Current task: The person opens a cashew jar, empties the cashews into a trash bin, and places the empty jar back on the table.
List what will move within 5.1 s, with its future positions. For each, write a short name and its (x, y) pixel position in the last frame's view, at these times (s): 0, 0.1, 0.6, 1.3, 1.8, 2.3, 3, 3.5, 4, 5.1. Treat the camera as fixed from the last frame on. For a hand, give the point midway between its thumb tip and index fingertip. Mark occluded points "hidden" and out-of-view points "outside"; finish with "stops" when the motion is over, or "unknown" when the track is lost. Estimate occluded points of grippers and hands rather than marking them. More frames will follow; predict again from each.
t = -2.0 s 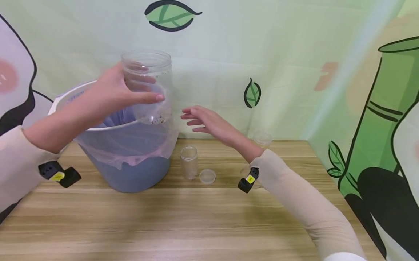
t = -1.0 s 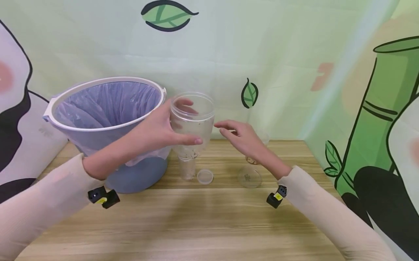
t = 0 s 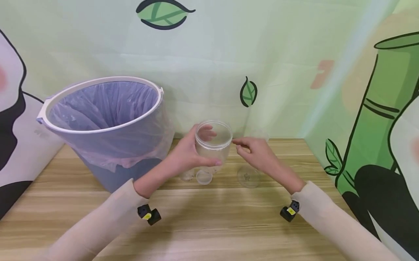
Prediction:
large empty clear jar: (213, 144) (216, 148) (224, 157) (222, 155) (220, 151) stops
large clear lid with printed mark: (249, 177) (249, 177) (249, 177) (247, 176) (238, 171) (236, 170) (235, 170) (238, 172) stops
left hand: (213, 144) (216, 147) (223, 154) (220, 151) (218, 148) (217, 147) (215, 146) (213, 129) (220, 134) (247, 149)
right hand: (229, 143) (230, 145) (239, 156) (239, 170) (233, 168) (232, 167) (231, 167) (231, 158) (235, 146) (255, 131)

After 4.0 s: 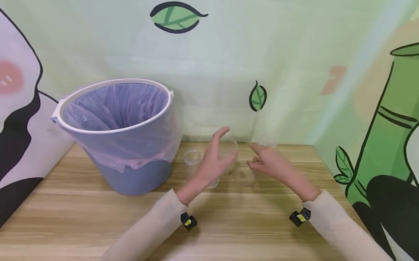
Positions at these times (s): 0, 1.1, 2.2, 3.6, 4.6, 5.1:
left hand: (229, 138) (255, 153) (257, 143) (263, 155) stops
right hand: (243, 150) (263, 136) (257, 133) (252, 141) (255, 145) (256, 142)

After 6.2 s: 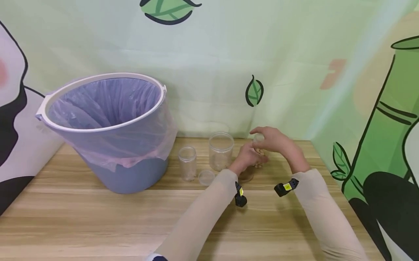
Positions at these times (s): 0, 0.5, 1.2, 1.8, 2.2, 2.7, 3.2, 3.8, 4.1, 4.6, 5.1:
right hand: (246, 137) (250, 138) (255, 139) (251, 140) (249, 137) (252, 141) (252, 139) (250, 140) (253, 143) (254, 138) (250, 139)

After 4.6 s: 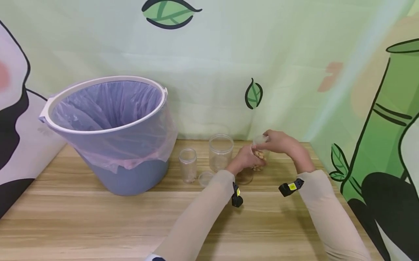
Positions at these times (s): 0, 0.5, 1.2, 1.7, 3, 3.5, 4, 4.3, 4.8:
translucent cashew jar lid: (261, 140) (261, 139) (264, 137) (273, 139) (281, 154) (279, 159) (279, 161) (277, 163) (276, 165)
right hand: (254, 140) (250, 141) (256, 137) (263, 139) (269, 152) (268, 158) (268, 157) (270, 160) (270, 162)

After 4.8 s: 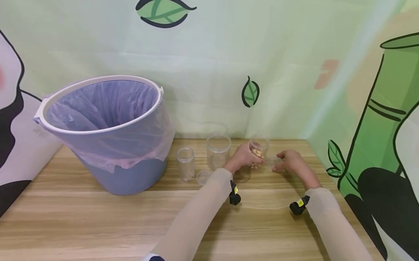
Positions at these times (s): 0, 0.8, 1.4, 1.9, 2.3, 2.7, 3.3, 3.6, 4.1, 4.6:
clear cashew jar: (258, 152) (261, 153) (246, 159) (227, 161) (213, 159) (189, 159) (161, 150) (153, 142) (139, 125) (117, 88)
left hand: (256, 153) (259, 154) (247, 160) (231, 161) (218, 160) (198, 159) (172, 149) (164, 141) (150, 127) (129, 95)
right hand: (268, 159) (268, 160) (268, 160) (266, 156) (257, 146) (244, 141) (218, 132) (205, 128) (185, 130) (164, 110)

